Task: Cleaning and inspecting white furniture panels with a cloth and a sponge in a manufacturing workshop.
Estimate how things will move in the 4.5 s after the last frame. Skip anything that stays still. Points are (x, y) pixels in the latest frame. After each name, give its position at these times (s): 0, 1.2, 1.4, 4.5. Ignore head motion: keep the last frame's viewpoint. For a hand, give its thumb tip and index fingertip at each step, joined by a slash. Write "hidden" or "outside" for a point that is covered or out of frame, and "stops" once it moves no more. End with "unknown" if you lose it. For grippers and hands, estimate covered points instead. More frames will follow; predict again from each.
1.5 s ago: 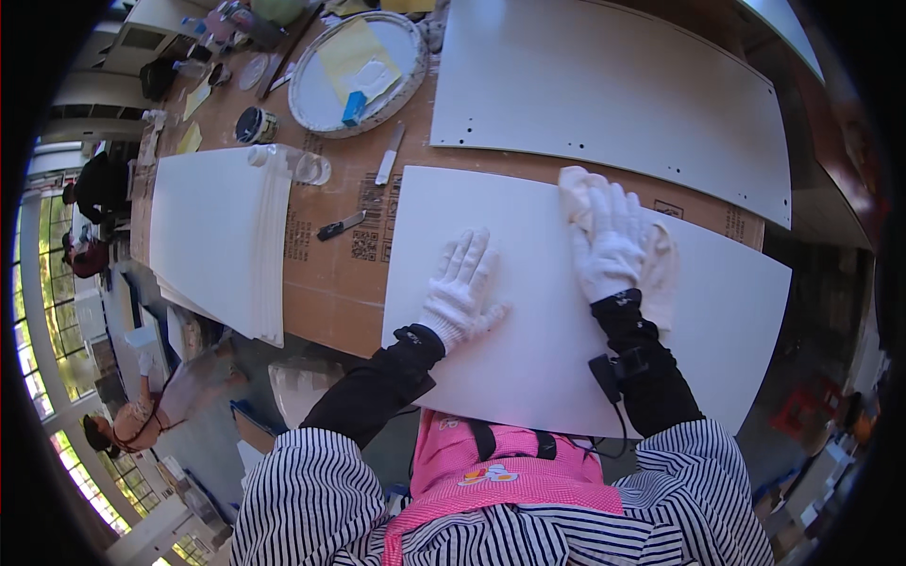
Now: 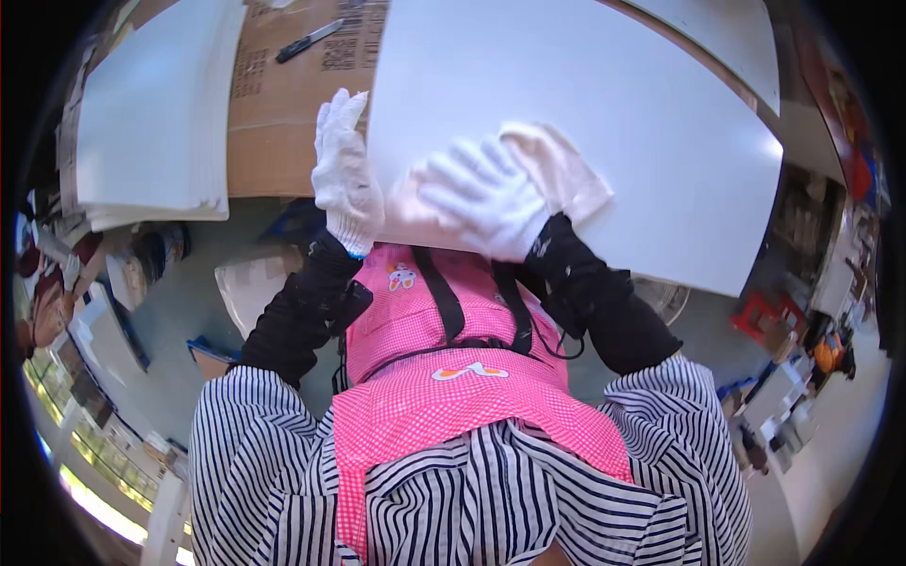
cream wiping cloth: (531, 173) (727, 196) (721, 264) (826, 228)
white furniture panel with holes and groove: (573, 127) (573, 127) (573, 127) (687, 39)
left hand: (360, 140)/(358, 96) (385, 138)/(372, 91) (387, 135)/(373, 90) (182, 14)/(154, 50)
right hand: (458, 225)/(432, 192) (722, 182)/(746, 182) (706, 256)/(730, 260) (851, 227)/(856, 226)

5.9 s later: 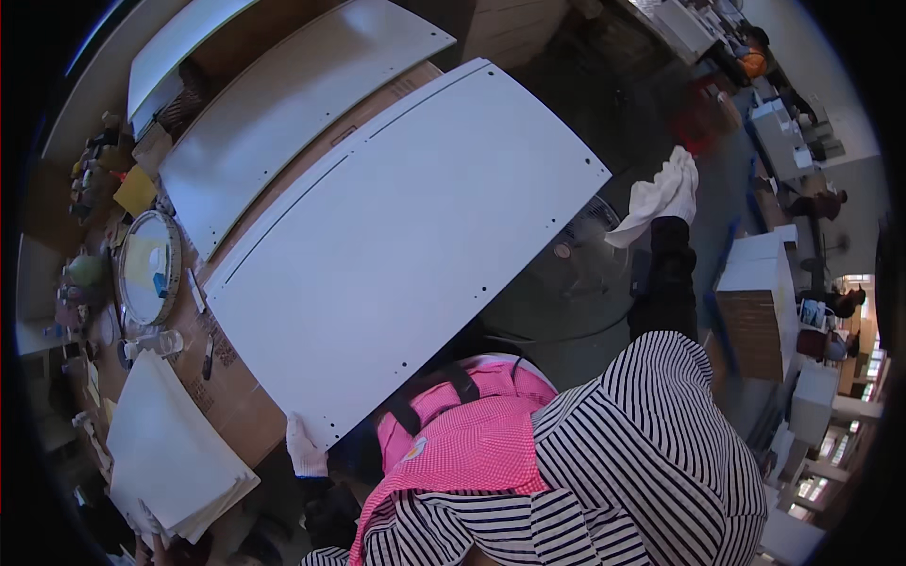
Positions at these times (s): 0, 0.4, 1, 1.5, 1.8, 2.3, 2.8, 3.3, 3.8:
cream wiping cloth: (648, 201) (457, 296) (555, 172) (618, 165) (624, 119) (402, 294) (554, 127) (387, 251) (517, 79)
white furniture panel with holes and groove: (396, 248) (415, 239) stops
left hand: (294, 418)/(303, 406) (291, 385)/(306, 382) (389, 262)/(407, 263) (422, 243)/(442, 242) (431, 251)/(452, 247) (335, 314)/(353, 304) (281, 417)/(291, 405) (292, 404)/(309, 403) (290, 408)/(309, 406)
right hand: (685, 169)/(682, 162) (426, 334)/(397, 323) (552, 186)/(565, 166) (610, 164)/(615, 164) (651, 136)/(645, 129) (386, 253)/(379, 230) (568, 130)/(580, 125) (433, 267)/(394, 252) (508, 86)/(522, 66)

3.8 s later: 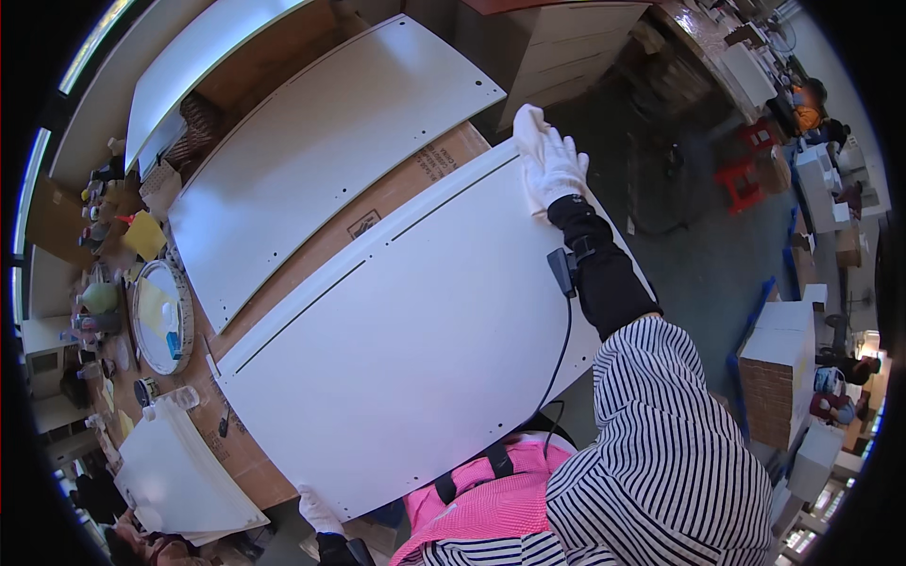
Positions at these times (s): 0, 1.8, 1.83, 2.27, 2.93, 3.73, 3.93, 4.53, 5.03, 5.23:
cream wiping cloth: (534, 153) (231, 364) (231, 372) (313, 506) (552, 254) (570, 302) (645, 268) (588, 146) (520, 93) (500, 91)
white furniture panel with holes and groove: (425, 340) (425, 340) (425, 340) (425, 340) (425, 340) (425, 340) (430, 326) (358, 220) (324, 178) (302, 180)
left hand: (298, 486)/(315, 480) (315, 474)/(335, 474) (312, 476)/(334, 474) (277, 502)/(295, 491) (283, 476)/(319, 454) (294, 477)/(309, 464) (295, 477)/(310, 466) (237, 384)/(227, 373) (204, 305)/(207, 319) (199, 310)/(199, 317)
right hand: (523, 163)/(540, 135) (262, 386)/(237, 366) (260, 391)/(235, 373) (347, 502)/(322, 505) (519, 255)/(535, 243) (557, 311)/(574, 284) (631, 258)/(646, 254) (579, 115)/(578, 119) (510, 66)/(518, 73) (497, 55)/(509, 54)

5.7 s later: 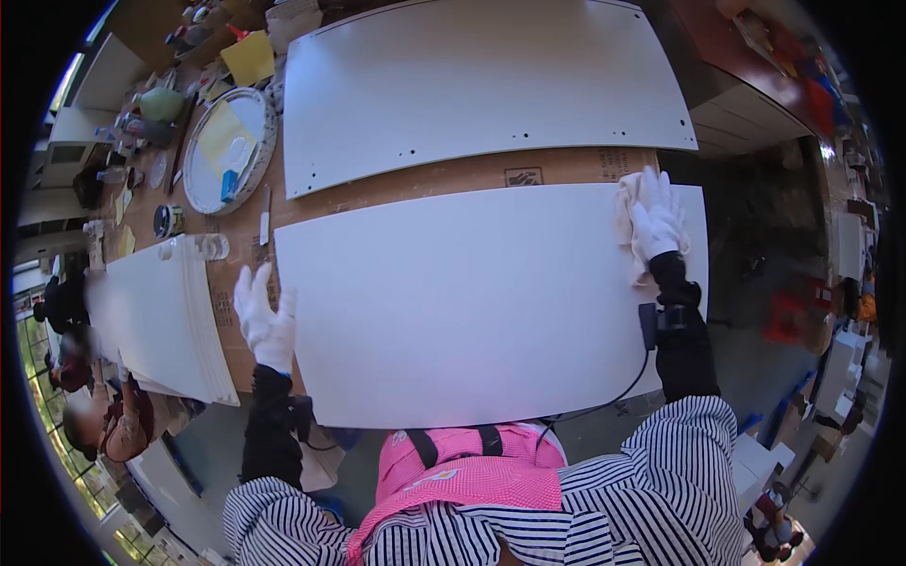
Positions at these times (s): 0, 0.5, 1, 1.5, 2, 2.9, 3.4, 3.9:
cream wiping cloth: (633, 219) (332, 237) (355, 384) (625, 274) (397, 346) (686, 307) (462, 404) (675, 278)
left hand: (286, 291)/(264, 271) (346, 387)/(311, 371) (272, 409)/(265, 392) (329, 358)/(293, 345) (313, 360)/(290, 343) (309, 360)/(289, 343) (314, 350)/(291, 334) (336, 364)/(321, 353)
right hand: (637, 201)/(650, 173) (308, 255)/(294, 225) (329, 422)/(311, 409) (605, 253)/(622, 236) (362, 376)/(349, 353) (684, 293)/(709, 280) (426, 410)/(425, 393) (682, 256)/(694, 252)

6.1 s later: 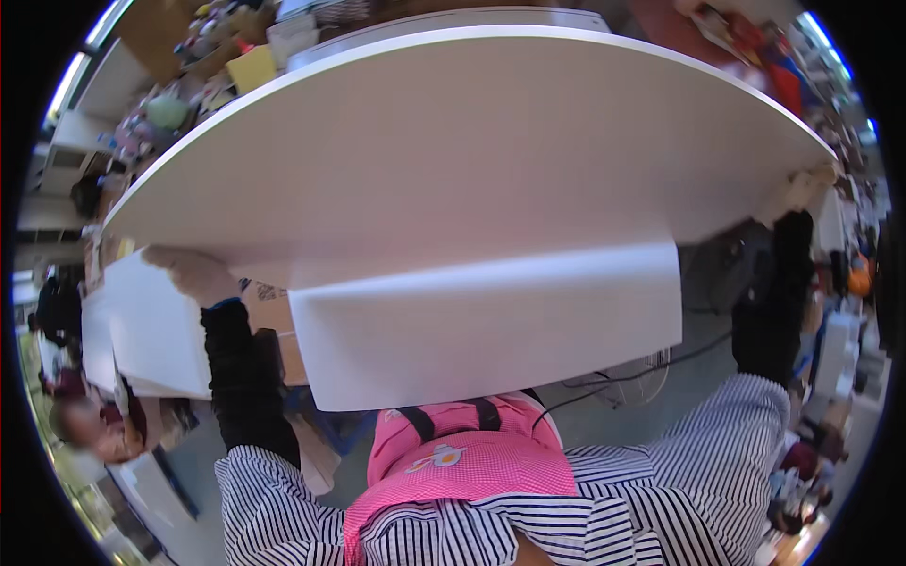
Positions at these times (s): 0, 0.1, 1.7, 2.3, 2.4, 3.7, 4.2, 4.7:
cream wiping cloth: (800, 191) (784, 200) (643, 240) (348, 255) (337, 260) (380, 359) (638, 326) (402, 332)
white furniture panel with holes and groove: (474, 156) (484, 150) (468, 298) (481, 290) stops
left hand: (182, 251)/(155, 256) (175, 235)/(146, 259) (296, 363)/(305, 375) (309, 372)/(316, 385) (310, 370)/(317, 384) (286, 335)/(278, 328) (299, 336)/(270, 324) (321, 342)/(304, 315)
right hand: (827, 172)/(808, 159) (824, 167)/(804, 149) (664, 202)/(680, 192) (342, 246)/(339, 204) (325, 250)/(318, 210) (373, 378)/(353, 353) (645, 299)/(663, 284) (362, 337)/(347, 325)

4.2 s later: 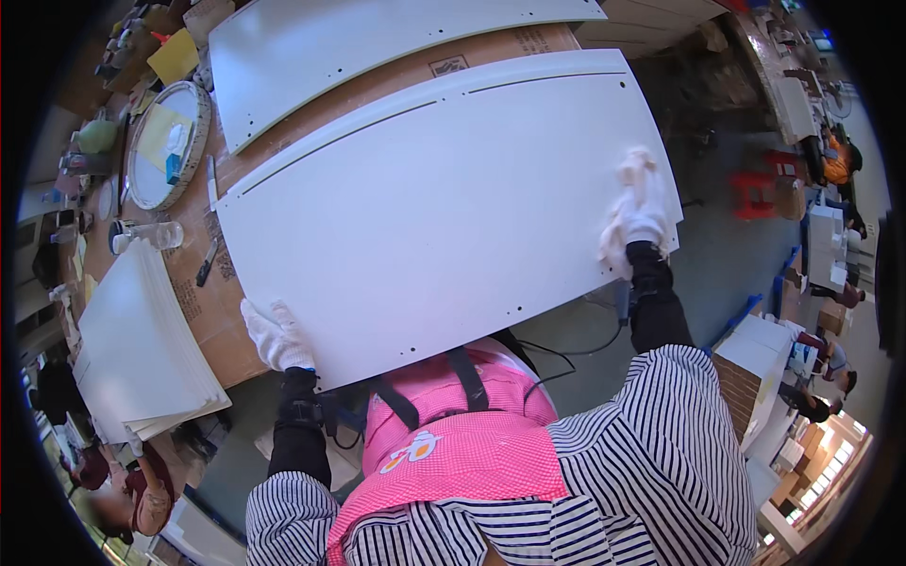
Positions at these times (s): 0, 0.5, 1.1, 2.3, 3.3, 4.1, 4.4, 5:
cream wiping cloth: (627, 212) (379, 257) (605, 115) (640, 236) (660, 120) (621, 48) (618, 93) (322, 171)
white furniture panel with holes and groove: (446, 219) (446, 219) (446, 219) (446, 219) (412, 90) (415, 25) (406, 11) (406, 11)
left hand: (274, 304)/(242, 301) (299, 304)/(275, 280) (293, 305)/(267, 283) (269, 320)/(239, 306) (234, 212)/(233, 209) (216, 123)/(209, 156) (219, 116)/(208, 126) (318, 325)/(279, 324)
right hand: (628, 182)/(642, 165) (336, 274)/(317, 264) (611, 98)/(634, 84) (659, 214)/(674, 210) (684, 95)/(682, 98) (641, 21)/(652, 28) (620, 72)/(635, 62) (331, 191)/(318, 143)

